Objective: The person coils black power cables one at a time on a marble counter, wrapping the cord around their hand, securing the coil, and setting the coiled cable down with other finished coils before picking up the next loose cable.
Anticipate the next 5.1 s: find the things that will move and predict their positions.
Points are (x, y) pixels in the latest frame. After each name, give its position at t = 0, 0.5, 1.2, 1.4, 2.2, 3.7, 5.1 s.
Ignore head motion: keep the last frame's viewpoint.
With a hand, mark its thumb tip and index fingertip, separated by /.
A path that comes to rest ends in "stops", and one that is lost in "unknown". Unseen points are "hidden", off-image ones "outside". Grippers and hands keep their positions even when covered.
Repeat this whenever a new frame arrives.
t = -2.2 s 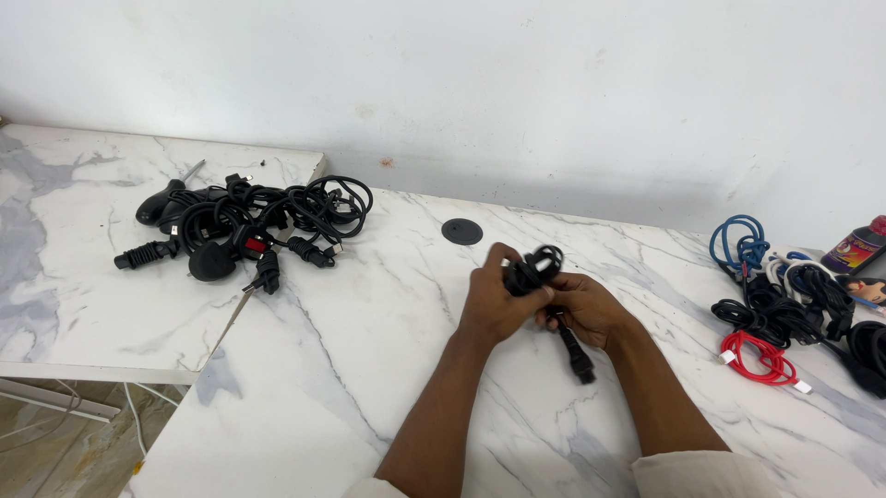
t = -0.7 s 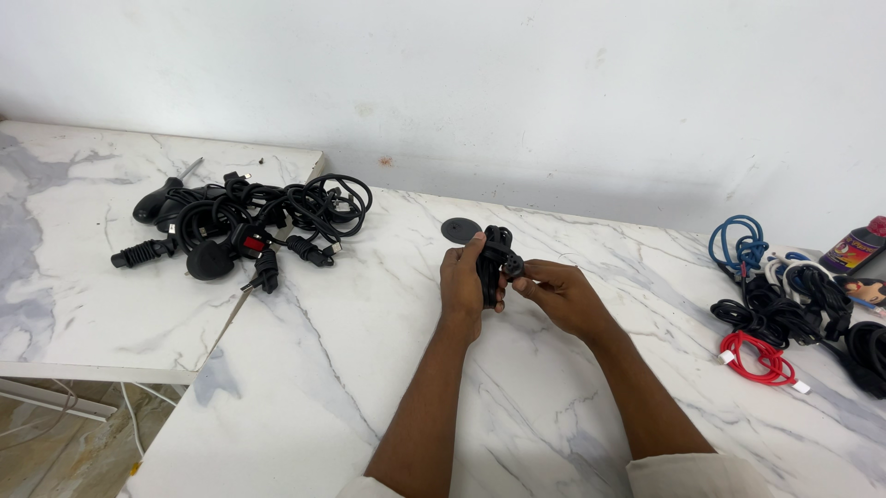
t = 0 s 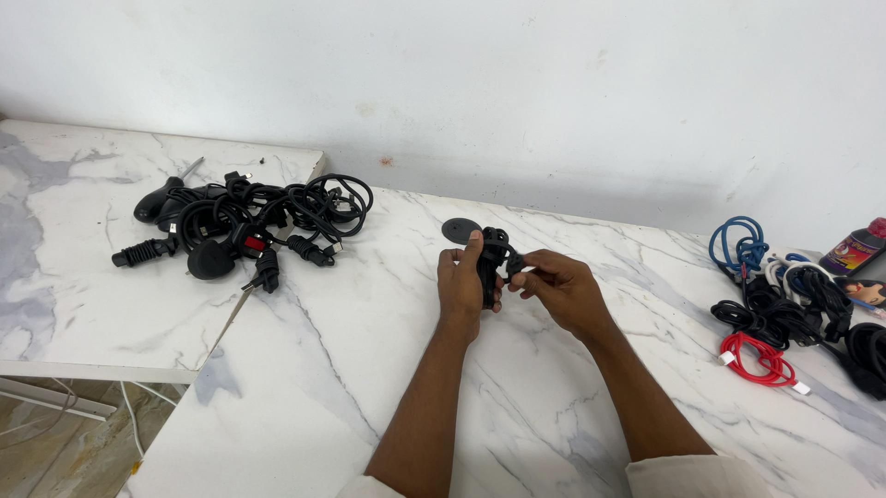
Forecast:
black power cable: (493, 263) (508, 266) (517, 278) (516, 279) (493, 264) (476, 267) (473, 247)
left hand: (476, 229)/(474, 254) (492, 235)/(484, 258) (514, 256)/(498, 258) (517, 258)/(506, 267) (486, 245)/(481, 261) (473, 228)/(485, 264) (493, 242)/(484, 246)
right hand: (518, 278)/(512, 262) (527, 288)/(529, 253) (521, 305)/(541, 288) (520, 304)/(541, 289) (501, 286)/(517, 272) (485, 243)/(501, 239) (552, 216)/(525, 230)

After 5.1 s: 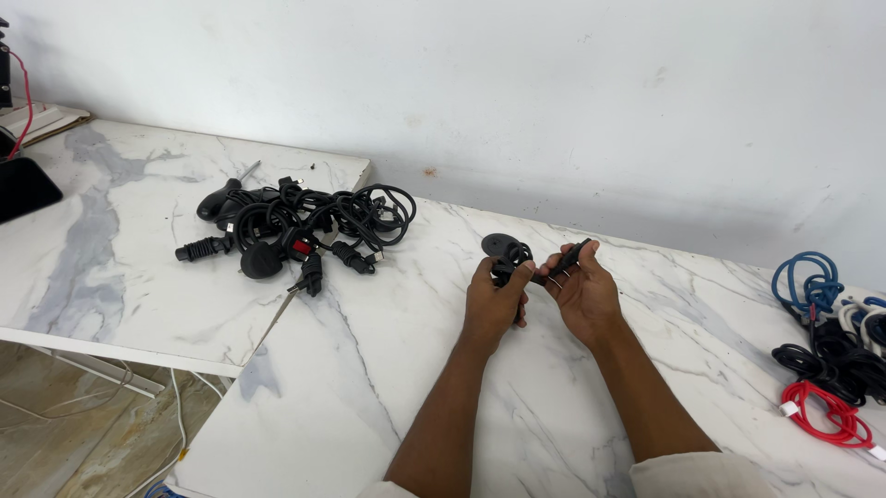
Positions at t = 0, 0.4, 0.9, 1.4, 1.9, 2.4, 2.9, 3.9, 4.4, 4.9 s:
black power cable: (514, 267) (531, 271) (581, 301) (605, 367) (564, 319) (522, 290) (516, 277) (521, 271) (524, 294) (514, 268)
left hand: (535, 263)/(524, 266) (534, 257)/(538, 275) (572, 268)/(580, 307) (622, 344)/(613, 372) (556, 290)/(567, 319) (511, 261)/(534, 288) (510, 244)/(523, 275) (530, 271)/(524, 272) (535, 326)/(545, 293) (531, 286)/(512, 270)
right hand: (598, 240)/(568, 253) (637, 240)/(597, 252) (672, 261)/(628, 261) (653, 254)/(616, 272) (563, 273)/(574, 235) (554, 285)/(533, 289) (525, 277)/(543, 307) (532, 281)/(525, 296) (542, 307)/(533, 309) (528, 275)/(521, 282)

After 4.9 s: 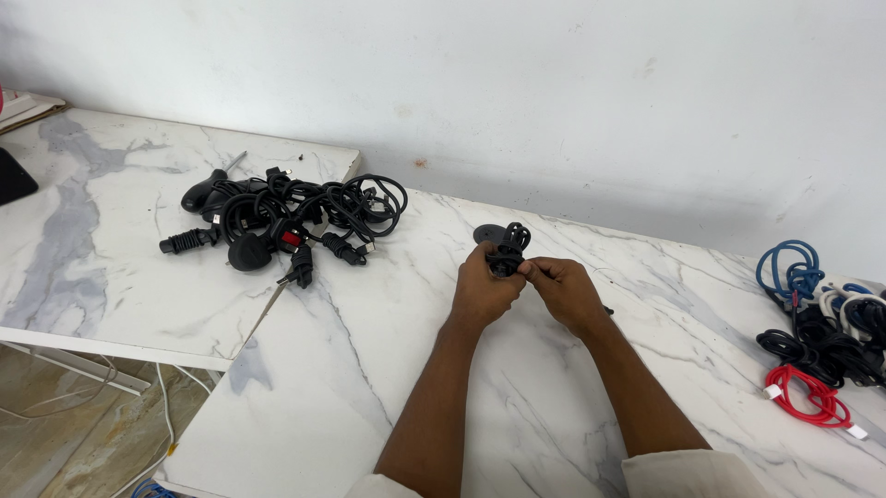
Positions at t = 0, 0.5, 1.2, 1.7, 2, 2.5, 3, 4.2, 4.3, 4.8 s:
black power cable: (507, 257) (506, 262) (516, 280) (516, 266) (512, 265) (505, 264) (518, 267) (512, 267) (515, 268) (509, 259)
left hand: (524, 275)/(505, 259) (522, 280)/(503, 260) (536, 307)/(522, 262) (530, 287)/(514, 270) (522, 285)/(501, 271) (516, 280)/(490, 272) (518, 294)/(501, 262) (524, 285)/(513, 277) (523, 285)/(511, 274) (506, 279)/(485, 262)
right hand: (521, 264)/(514, 272) (518, 270)/(508, 277) (534, 286)/(519, 285) (526, 276)/(520, 278) (521, 277)/(517, 275) (513, 267)/(506, 284) (512, 285)/(513, 286) (516, 279)/(521, 302) (518, 279)/(525, 303) (505, 270)/(506, 300)

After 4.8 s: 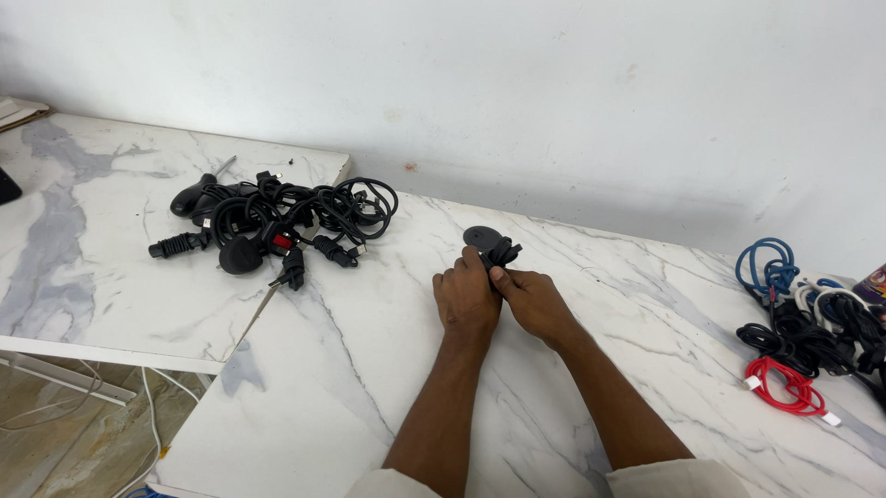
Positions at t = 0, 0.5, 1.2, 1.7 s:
black power cable: (498, 259) (513, 287) (515, 273) (519, 272)
left hand: (495, 279)/(475, 262) (524, 319)/(520, 270) (520, 294)/(500, 275) (505, 294)/(499, 273)
right hand: (494, 269)/(496, 299) (531, 286)/(527, 310) (513, 286)/(506, 295) (512, 283)/(514, 304)

